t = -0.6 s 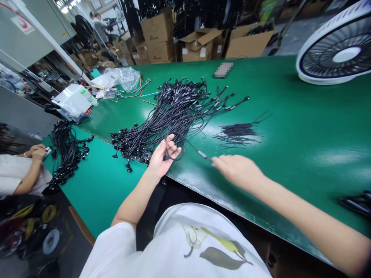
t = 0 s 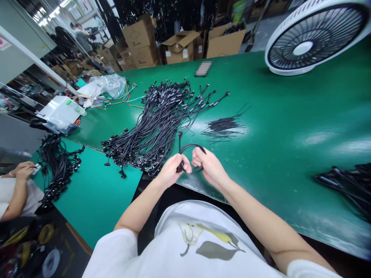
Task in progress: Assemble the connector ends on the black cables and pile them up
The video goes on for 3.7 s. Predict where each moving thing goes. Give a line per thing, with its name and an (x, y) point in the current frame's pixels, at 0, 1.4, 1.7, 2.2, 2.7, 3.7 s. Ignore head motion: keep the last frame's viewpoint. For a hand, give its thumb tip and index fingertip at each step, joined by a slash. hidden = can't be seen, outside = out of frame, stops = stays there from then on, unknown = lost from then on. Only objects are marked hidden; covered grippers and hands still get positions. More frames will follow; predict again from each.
black cable with connectors: (190, 151) (203, 169) (201, 158) (202, 164) (199, 180) (205, 179)
left hand: (181, 153)/(185, 163) (202, 169)/(204, 181) (200, 163)/(202, 173) (207, 169)/(209, 173) (205, 173)/(205, 182) (208, 178)/(204, 186)
right hand: (193, 146)/(192, 155) (201, 143)/(201, 154) (202, 156)/(201, 143) (208, 153)/(200, 151) (203, 180)/(205, 175) (206, 179)/(211, 179)

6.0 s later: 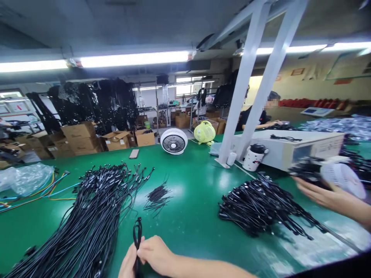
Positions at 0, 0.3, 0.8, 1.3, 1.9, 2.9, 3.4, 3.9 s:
black cable with connectors: (137, 239) (139, 258) (138, 267) (148, 232) (167, 237) (169, 245) (244, 209) hidden
left hand: (142, 246)/(145, 248) (138, 265)/(146, 271) (131, 258)/(150, 269) (149, 254)/(145, 231) (161, 239)/(159, 227) (166, 223)/(165, 219) (140, 259)/(139, 246) outside/(87, 267)
right hand: (139, 255)/(144, 263) (143, 255)/(149, 264) (139, 258)/(150, 271) (148, 242)/(144, 251) (174, 244)/(173, 245) (171, 253)/(166, 239) (235, 207)/(237, 201) unknown

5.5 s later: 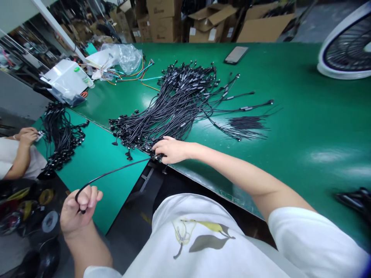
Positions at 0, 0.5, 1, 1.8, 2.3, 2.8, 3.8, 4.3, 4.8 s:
black cable with connectors: (116, 170) (124, 144) (155, 137) (191, 140) (190, 157) (190, 133) (215, 156) (212, 159) (213, 165)
left hand: (66, 208)/(79, 210) (90, 185)/(95, 185) unknown
right hand: (162, 157)/(156, 157) (153, 125)/(147, 130) (180, 153)/(183, 153) (254, 154)/(247, 152) (259, 146)/(251, 144) (255, 153)/(253, 149) (229, 144)/(222, 155) (227, 146)/(219, 152) (223, 150)/(211, 154)

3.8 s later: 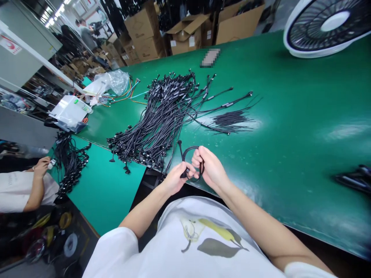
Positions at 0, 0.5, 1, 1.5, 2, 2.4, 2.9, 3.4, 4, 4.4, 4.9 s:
black cable with connectors: (191, 160) (190, 163) (191, 169) (195, 174) (201, 174) (198, 167) (199, 185) (199, 162) (196, 160) (207, 158) (198, 164)
thin black twist tie: hidden hidden hidden hidden hidden hidden hidden hidden (251, 135) (208, 171) (197, 172)
left hand: (185, 161)/(192, 172) (182, 160)/(191, 171) (194, 172)/(193, 184) (194, 176)/(190, 190) (201, 182)/(202, 181) (199, 173)/(198, 180) (204, 179)/(200, 189) (199, 166)/(196, 174) (197, 164)/(198, 169) (205, 164)/(209, 163) (194, 168)/(199, 165)
right hand: (198, 147)/(198, 158) (199, 149)/(197, 155) (194, 153)/(189, 158) (202, 162)/(188, 155) (199, 149)/(193, 154) (202, 153)/(195, 156) (205, 184)/(207, 186) (251, 130)/(253, 131) (252, 132)/(255, 133) (210, 174)/(206, 172) (199, 175)/(197, 177)

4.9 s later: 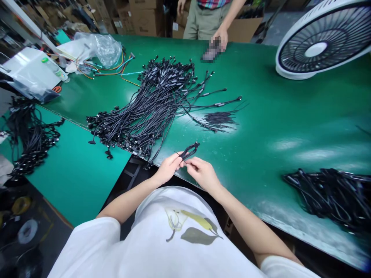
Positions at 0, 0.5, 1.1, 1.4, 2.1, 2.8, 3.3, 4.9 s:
black cable with connectors: (187, 154) (187, 159) (186, 156) (182, 152) (190, 149) (190, 145) (197, 148) hidden
left hand: (184, 157)/(188, 155) (187, 161)/(189, 165) (186, 152)/(185, 159) (182, 151)/(186, 152) (191, 166)/(191, 172) (193, 150)/(198, 148) (198, 140)/(195, 140) (150, 119)/(149, 119)
right hand: (187, 164)/(184, 166) (185, 167)/(182, 166) (187, 156)/(186, 160) (189, 144)/(187, 153) (192, 147)/(193, 155) (191, 155)/(188, 155) (202, 153)/(201, 152) (260, 137)/(258, 135)

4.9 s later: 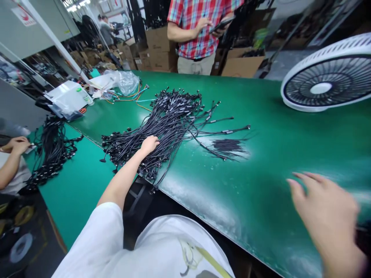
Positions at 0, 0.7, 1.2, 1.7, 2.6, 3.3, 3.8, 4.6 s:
black cable with connectors: hidden (163, 147) (149, 167) (157, 147) (177, 146) (188, 176) (187, 171) (195, 198)
left hand: (159, 142)/(158, 142) (152, 152)/(156, 154) (140, 173)/(147, 172) (126, 156)/(133, 159) (149, 147)/(155, 147) (183, 165)/(182, 181) (179, 160)/(182, 170) (210, 206)/(201, 209)
right hand: (275, 173)/(272, 169) (156, 132)/(156, 130) unknown

